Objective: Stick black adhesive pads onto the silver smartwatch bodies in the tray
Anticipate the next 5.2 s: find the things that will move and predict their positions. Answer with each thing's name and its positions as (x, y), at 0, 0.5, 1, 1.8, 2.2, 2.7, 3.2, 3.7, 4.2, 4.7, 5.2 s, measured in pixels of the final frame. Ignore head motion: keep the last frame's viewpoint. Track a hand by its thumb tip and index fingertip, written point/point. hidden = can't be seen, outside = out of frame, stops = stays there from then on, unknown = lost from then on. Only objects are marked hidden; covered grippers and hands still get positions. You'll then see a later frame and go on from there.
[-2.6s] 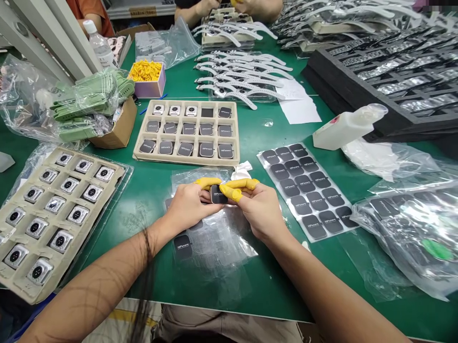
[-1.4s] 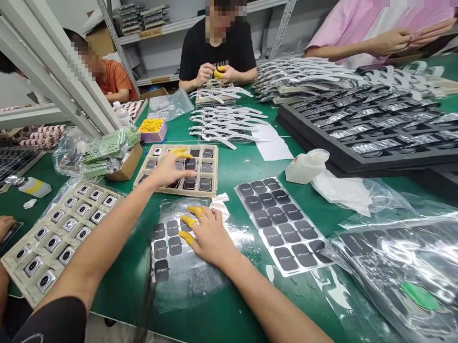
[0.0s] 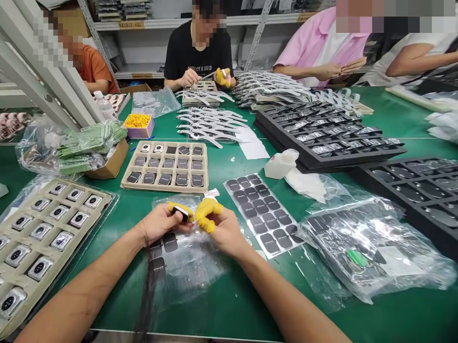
silver smartwatch body: (180, 213) (182, 210) (186, 215) (187, 216) (187, 218) (186, 215) (189, 213) (188, 214) (172, 202) (173, 205) (187, 215)
small white wiping cloth: (212, 194) (210, 205) (211, 208) (193, 217) (188, 222) (190, 215) (201, 209) (216, 209) (217, 203) stops
black adhesive pad: (157, 267) (157, 267) (157, 267) (157, 267) (157, 267) (157, 267) (157, 267) (157, 267) (157, 267) (154, 248) (200, 216)
left hand: (187, 216)/(188, 219) (196, 225)/(189, 204) (195, 229)/(194, 208) (194, 229)/(196, 211) (194, 231)/(196, 210) (193, 230)/(194, 208) (195, 228)/(193, 209) (197, 227)/(193, 207) (186, 211)/(184, 196) (188, 215)/(186, 203) (198, 228)/(195, 207)
right hand: (196, 218)/(197, 224) (213, 208)/(213, 205) (211, 201)/(213, 196) (193, 215)/(192, 212) (191, 217)/(191, 214) (190, 214)/(192, 213) (196, 207)/(199, 206) (213, 201)/(217, 203) (174, 258)/(168, 242) (166, 249)/(163, 245) (204, 213)/(208, 207)

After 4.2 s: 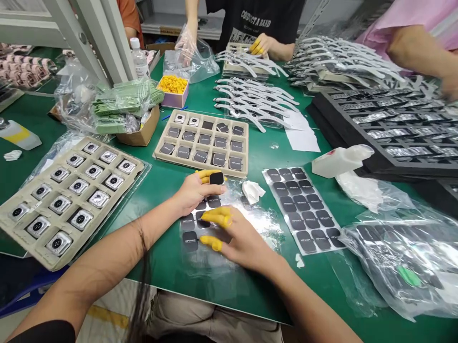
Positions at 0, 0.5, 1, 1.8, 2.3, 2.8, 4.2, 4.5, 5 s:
silver smartwatch body: (216, 178) (218, 182) (226, 195) (229, 200) (230, 200) (226, 193) (209, 122) stops
silver smartwatch body: (193, 121) (193, 121) (193, 121) (193, 121) (193, 121) (193, 121) (196, 116) (217, 183) (215, 189)
black adhesive pad: (190, 241) (188, 222) (247, 199) (232, 199) (230, 200) (226, 193) (209, 122) stops
left hand: (229, 190)/(223, 175) (231, 195)/(225, 183) (236, 210)/(230, 188) (229, 211)/(230, 206) (232, 212)/(234, 194) (233, 208)/(228, 187) (200, 118)/(197, 117) (229, 183)/(223, 173) (227, 206)/(220, 182)
right hand: (209, 234)/(205, 218) (199, 224)/(198, 220) (255, 197)/(254, 191) (235, 198)/(236, 195) (235, 197)/(235, 196) (235, 201)/(229, 180) (215, 207)/(211, 194) (244, 197)/(242, 182) (238, 203)/(238, 194)

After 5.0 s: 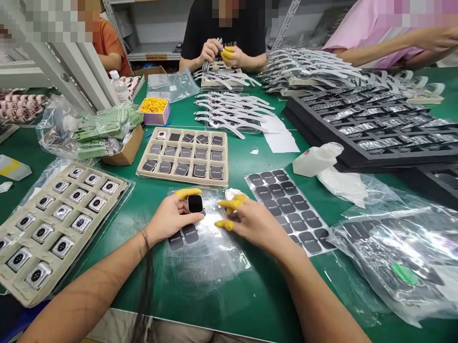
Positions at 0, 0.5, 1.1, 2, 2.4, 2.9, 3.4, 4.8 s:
silver smartwatch body: (195, 203) (193, 211) (201, 208) (191, 198) (201, 207) (207, 214) (207, 215) (171, 136)
small white wiping cloth: (233, 195) (195, 212) (218, 205) (220, 201) stops
black adhesive pad: hidden hidden (192, 236) (187, 229) (222, 226) (207, 215) (207, 215) (170, 137)
left hand: (205, 219)/(200, 195) (202, 224)/(204, 205) (205, 222)/(201, 203) (198, 210)/(197, 195) (207, 222)/(202, 200) (207, 225)/(209, 211) (208, 226)/(209, 209) (173, 136)/(170, 126)
right hand: (219, 215)/(219, 205) (205, 211)/(202, 207) (215, 202)/(216, 200) (194, 222)/(189, 225) (222, 220)/(224, 216) (209, 211)/(213, 207) (208, 212)/(212, 206) (190, 232)/(187, 215)

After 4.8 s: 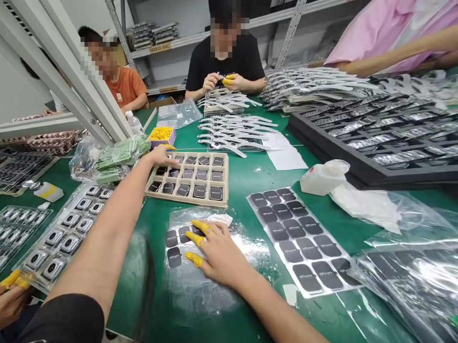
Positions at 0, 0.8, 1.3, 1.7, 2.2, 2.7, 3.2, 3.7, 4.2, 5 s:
silver smartwatch body: hidden (188, 204) (192, 218) (202, 226) (199, 222) (185, 217) (187, 221) (203, 231) (207, 234) (206, 234)
small white wiping cloth: (222, 220) (222, 220) (222, 220) (220, 224) (228, 222) (234, 218) stops
black adhesive pad: hidden hidden hidden hidden hidden (178, 251) (176, 246) (216, 241) (207, 233) (207, 234)
left hand: (178, 159)/(176, 150) (193, 198)/(195, 190) (203, 233)/(199, 210) (207, 241)/(206, 218) (208, 237)/(205, 215) (193, 227)/(198, 214) (193, 230)/(199, 216) (209, 245)/(208, 225) (212, 247)/(205, 245) (212, 246)/(211, 239)
right hand: (189, 253)/(188, 236) (213, 230)/(211, 215) (210, 245)/(210, 242) (214, 224)/(214, 221) (219, 221)/(222, 216) (183, 250)/(183, 238) (191, 243)/(183, 245) (220, 238)/(222, 229) (209, 230)/(213, 226) (209, 230)/(211, 226)

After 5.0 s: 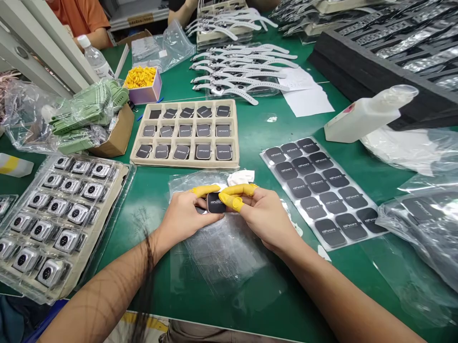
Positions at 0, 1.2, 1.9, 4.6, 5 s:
silver smartwatch body: (215, 203) (215, 200) (204, 189) hidden hidden
black adhesive pad: (216, 203) (215, 200) (204, 189) hidden hidden
clear plastic tray of smartwatch bodies: (59, 214) (59, 214) (59, 214) hidden (181, 132)
left hand: (222, 216)/(219, 207) (223, 215)/(217, 209) (217, 209)/(206, 181) unknown
right hand: (220, 199)/(220, 194) (230, 191)/(232, 177) (222, 198)/(218, 176) (196, 219)/(191, 209) (198, 219)/(193, 209)

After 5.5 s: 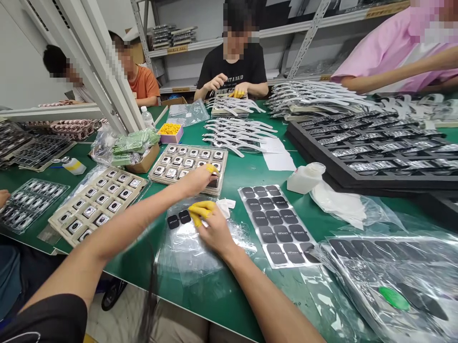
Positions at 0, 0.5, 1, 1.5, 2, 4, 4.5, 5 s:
silver smartwatch body: (213, 181) (196, 209) (198, 207) (198, 210) (202, 209) (203, 214) (201, 210) (198, 209)
small white wiping cloth: (225, 207) (225, 207) (225, 207) (225, 207) (225, 208) hidden (205, 210) (203, 211)
left hand: (214, 181)/(214, 181) (198, 225)/(211, 205) (206, 222)/(207, 203) (206, 223)/(207, 207) (209, 222)/(207, 214) (206, 228)/(212, 206) (207, 221)/(209, 207) (208, 221)/(209, 204)
right hand: (195, 215)/(189, 210) (203, 214)/(199, 215) (211, 209)/(212, 200) (206, 211)/(202, 208) (226, 209)/(229, 202) unknown

